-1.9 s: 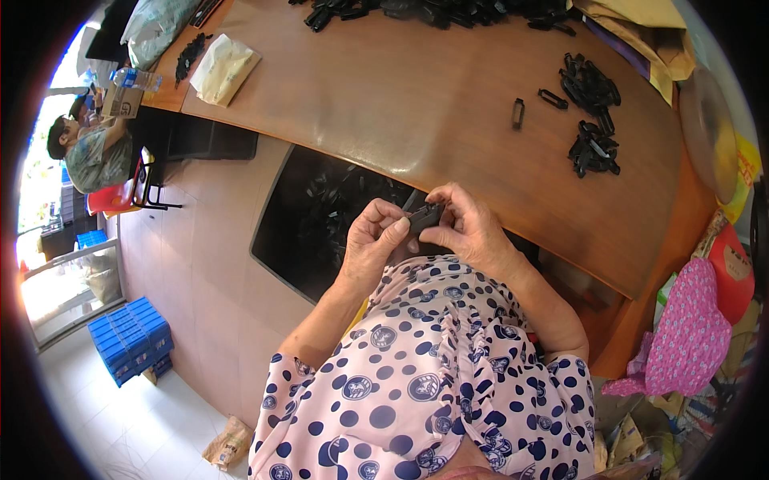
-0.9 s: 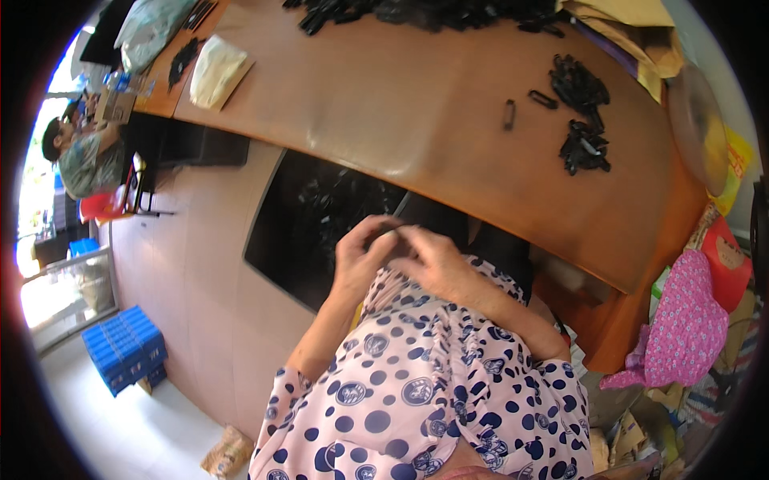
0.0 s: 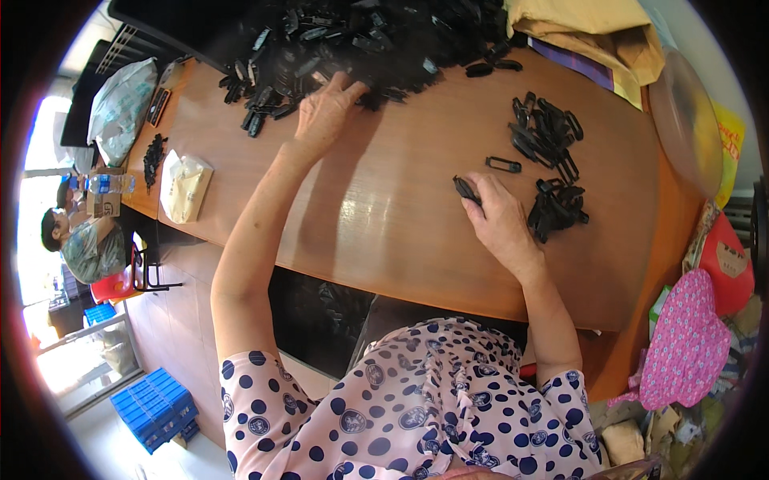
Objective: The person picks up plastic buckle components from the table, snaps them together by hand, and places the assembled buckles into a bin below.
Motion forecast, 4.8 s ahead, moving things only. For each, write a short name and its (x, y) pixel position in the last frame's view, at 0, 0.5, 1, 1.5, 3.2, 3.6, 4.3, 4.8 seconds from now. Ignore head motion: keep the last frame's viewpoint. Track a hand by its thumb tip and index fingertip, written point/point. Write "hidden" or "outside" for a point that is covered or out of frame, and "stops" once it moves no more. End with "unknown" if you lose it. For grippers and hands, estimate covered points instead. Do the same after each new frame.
black buckle loop: (466, 191) (484, 254) (490, 303) (487, 309) hidden hidden hidden hidden
black buckle body: hidden (429, 207) (465, 279) (471, 292) hidden hidden hidden hidden
black buckle loop: (503, 164) (503, 164) (503, 164) (503, 164) hidden hidden (477, 275) (481, 305)
black buckle body: hidden hidden hidden hidden hidden (416, 154) (459, 283) (465, 307)
left hand: (353, 107)/(362, 89) (453, 224)/(447, 198) (471, 289)/(474, 271) (471, 300)/(477, 285) (335, 117)/(338, 103) (426, 170)/(433, 148) (480, 290)/(484, 280) (465, 317)/(473, 301)
right hand: (469, 198)/(474, 181) (490, 248)/(478, 237) (498, 293)/(493, 284) (490, 299)/(488, 293) (476, 165)/(476, 144) (512, 196)/(507, 181) (502, 302)/(495, 282) (492, 323)/(489, 317)

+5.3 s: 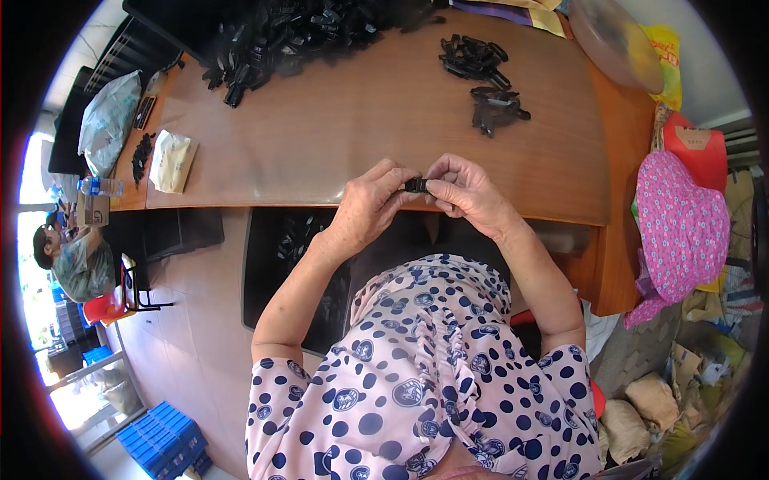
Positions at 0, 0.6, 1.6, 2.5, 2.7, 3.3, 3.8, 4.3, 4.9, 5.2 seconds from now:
black buckle loop: (424, 185) (418, 170) (410, 116) hidden hidden hidden hidden hidden hidden hidden
black buckle body: (412, 185) (411, 177) (404, 134) hidden hidden hidden hidden hidden hidden hidden
black buckle loop: hidden hidden hidden (501, 88) (487, 101) (481, 114) (450, 168) (436, 186) (401, 226) (372, 237)
black buckle body: hidden hidden hidden hidden (350, 65) (415, 134) (430, 169) (425, 186) (394, 222) (368, 237)
black buckle loop: hidden hidden hidden (518, 110) (503, 108) (424, 176) stops
left hand: (411, 195)/(414, 177) (418, 189)/(419, 177) (416, 125)/(426, 134) (333, 63)/(336, 56) (343, 69)/(343, 62) (425, 144)/(423, 128) (432, 180)/(432, 159) (425, 198)/(422, 180) (399, 231)/(403, 218) (370, 248)/(383, 235)
right hand: (429, 183)/(431, 182) (425, 173)/(413, 182) (421, 144)/(409, 136) (521, 79)/(504, 82) (511, 85)/(499, 90) (485, 113)/(477, 111) (456, 166)/(454, 163) (443, 184)/(446, 184) (406, 219)/(388, 241) (372, 244)/(359, 247)

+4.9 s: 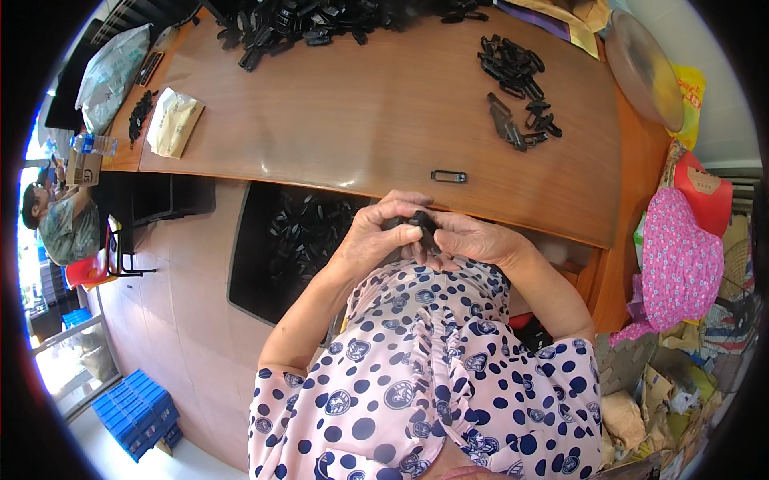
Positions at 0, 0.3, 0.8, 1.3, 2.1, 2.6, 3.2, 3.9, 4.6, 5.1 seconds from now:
black buckle loop: (427, 228) (391, 234) hidden hidden hidden hidden hidden hidden hidden hidden
black buckle body: (419, 222) (387, 233) hidden hidden hidden hidden hidden hidden hidden hidden
black buckle loop: (449, 176) (449, 176) (450, 181) (456, 155) (468, 197) (460, 220) (469, 175) hidden hidden hidden
black buckle body: hidden hidden hidden (284, 52) (453, 192) (452, 218) (465, 170) hidden hidden hidden
pile of black buckle loops: (511, 66) (511, 66) (511, 66) (511, 66) (511, 66) (511, 66) (511, 66) (505, 74) (477, 98) (475, 93)
black buckle body: hidden hidden hidden hidden hidden hidden hidden hidden (443, 59) (427, 63)
black buckle loop: hidden hidden hidden hidden hidden hidden hidden (477, 17) (458, 60) (443, 51)
left hand: (423, 232)/(426, 218) (391, 247)/(401, 233) (280, 137)/(272, 120) (290, 58)/(285, 48) (454, 205)/(455, 183) (454, 226)/(458, 207) (473, 172)/(479, 168) (466, 14)/(466, 7) (450, 69)/(458, 53) (422, 69)/(426, 57)
right hand: (437, 223)/(409, 241) (391, 242)/(374, 241) (457, 191)/(457, 167) (458, 160)/(455, 156) (473, 195)/(464, 196) (462, 220)/(459, 235) (475, 180)/(439, 173) (518, 51)/(521, 45) (506, 93)/(506, 86) (528, 71)/(522, 69)

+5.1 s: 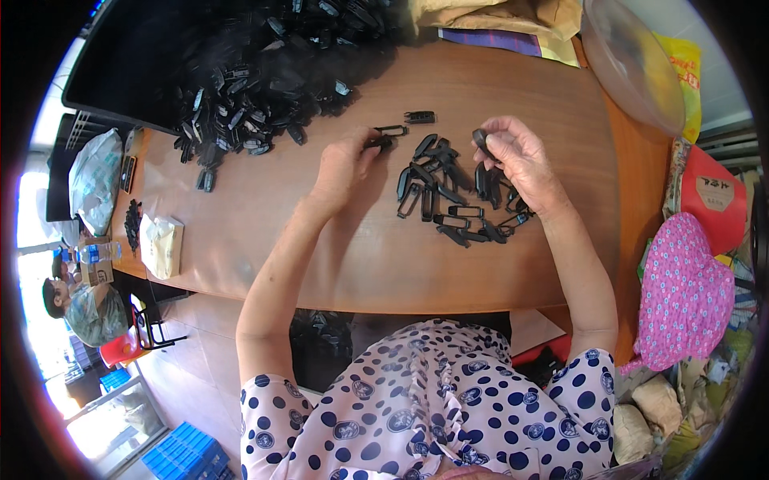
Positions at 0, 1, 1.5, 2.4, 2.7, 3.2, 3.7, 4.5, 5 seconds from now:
black buckle body: (377, 143) (385, 286) (387, 296) (378, 339) (365, 338) (334, 342) hidden hidden hidden
black buckle loop: (483, 143) (416, 285) (404, 301) (392, 334) (376, 341) (338, 343) hidden hidden hidden
black buckle body: hidden hidden hidden hidden hidden hidden hidden (253, 185) (385, 284)
black buckle loop: hidden hidden hidden hidden hidden hidden hidden (409, 193) (402, 293)
left hand: (374, 152)/(376, 136) (390, 297)/(385, 278) (389, 305)/(385, 290) (377, 344)/(371, 334) (372, 344)/(365, 330) (331, 350)/(343, 338) (216, 253)/(211, 242) (252, 189)/(247, 191) (385, 297)/(385, 277)
right hand: (488, 138)/(482, 134) (415, 296)/(411, 286) (413, 306)/(413, 296) (391, 333)/(395, 327) (371, 337)/(371, 325) (337, 349)/(327, 346) (393, 242)/(394, 224) (404, 197)/(403, 188) (407, 292)/(403, 288)

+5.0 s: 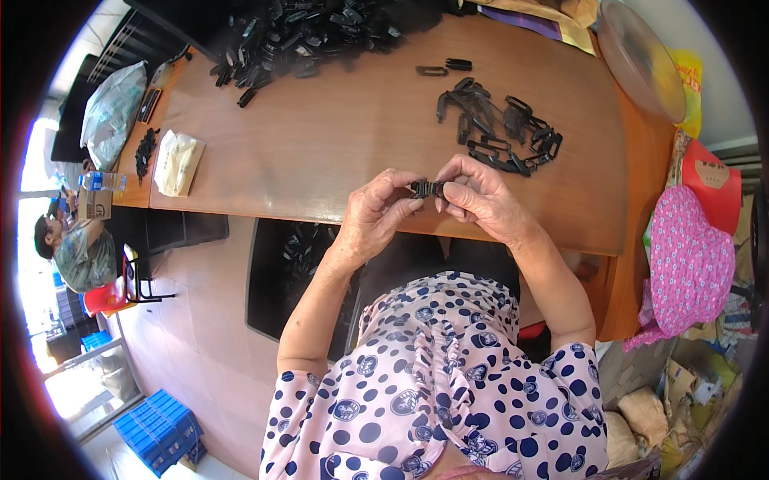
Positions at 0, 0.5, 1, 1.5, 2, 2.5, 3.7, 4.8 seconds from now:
black buckle loop: (431, 71) (431, 71) (431, 71) (431, 71) (429, 89) (426, 116) (430, 213) hidden
black buckle body: (419, 188) (423, 203) (419, 203) (415, 128) hidden hidden hidden hidden
black buckle loop: (440, 188) (439, 203) (430, 204) (421, 133) hidden hidden hidden hidden
black buckle body: hidden hidden hidden hidden hidden (390, 127) (416, 211) hidden
left hand: (417, 202)/(420, 181) (418, 210)/(420, 192) (422, 213)/(420, 196) (416, 130)/(425, 125) (346, 64)/(331, 70) (392, 133)/(386, 123) (417, 219)/(417, 204) (307, 74)/(290, 78)
right hand: (446, 185)/(441, 185) (444, 202)/(442, 199) (434, 202)/(437, 204) (424, 131)/(408, 154) (437, 83)/(420, 67) (435, 122)/(439, 115) (429, 210)/(432, 212) (423, 120)/(432, 110)

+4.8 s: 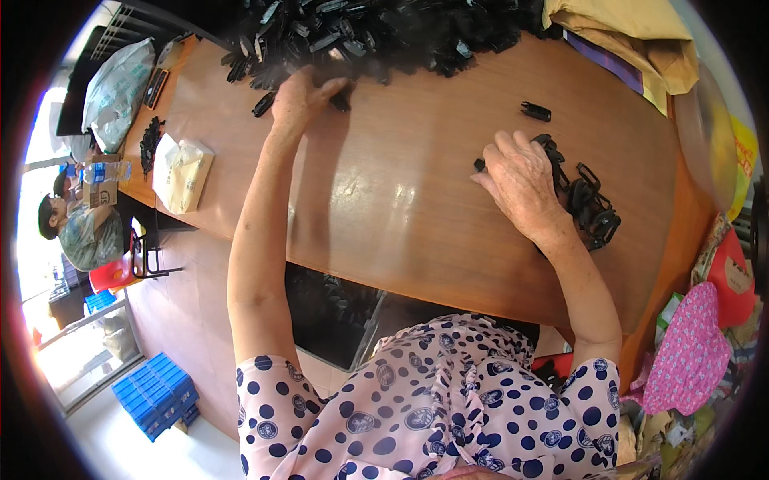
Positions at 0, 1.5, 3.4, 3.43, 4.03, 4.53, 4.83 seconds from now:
black buckle loop: (481, 164) (504, 256) (389, 319) (388, 320) hidden hidden hidden
black buckle body: (340, 98) (468, 247) (371, 318) (369, 319) (327, 334) hidden hidden
left hand: (344, 80)/(322, 78) (487, 255)/(474, 237) (387, 327)/(382, 314) (384, 328)/(379, 314) (334, 341)/(343, 326) (266, 116)/(243, 99) (274, 114)/(268, 105)
right hand: (484, 175)/(497, 166) (500, 256)/(511, 254) (387, 320)/(387, 315) (384, 320)/(383, 317) (342, 340)/(345, 331) (531, 120)/(537, 101) (526, 121)/(528, 104)

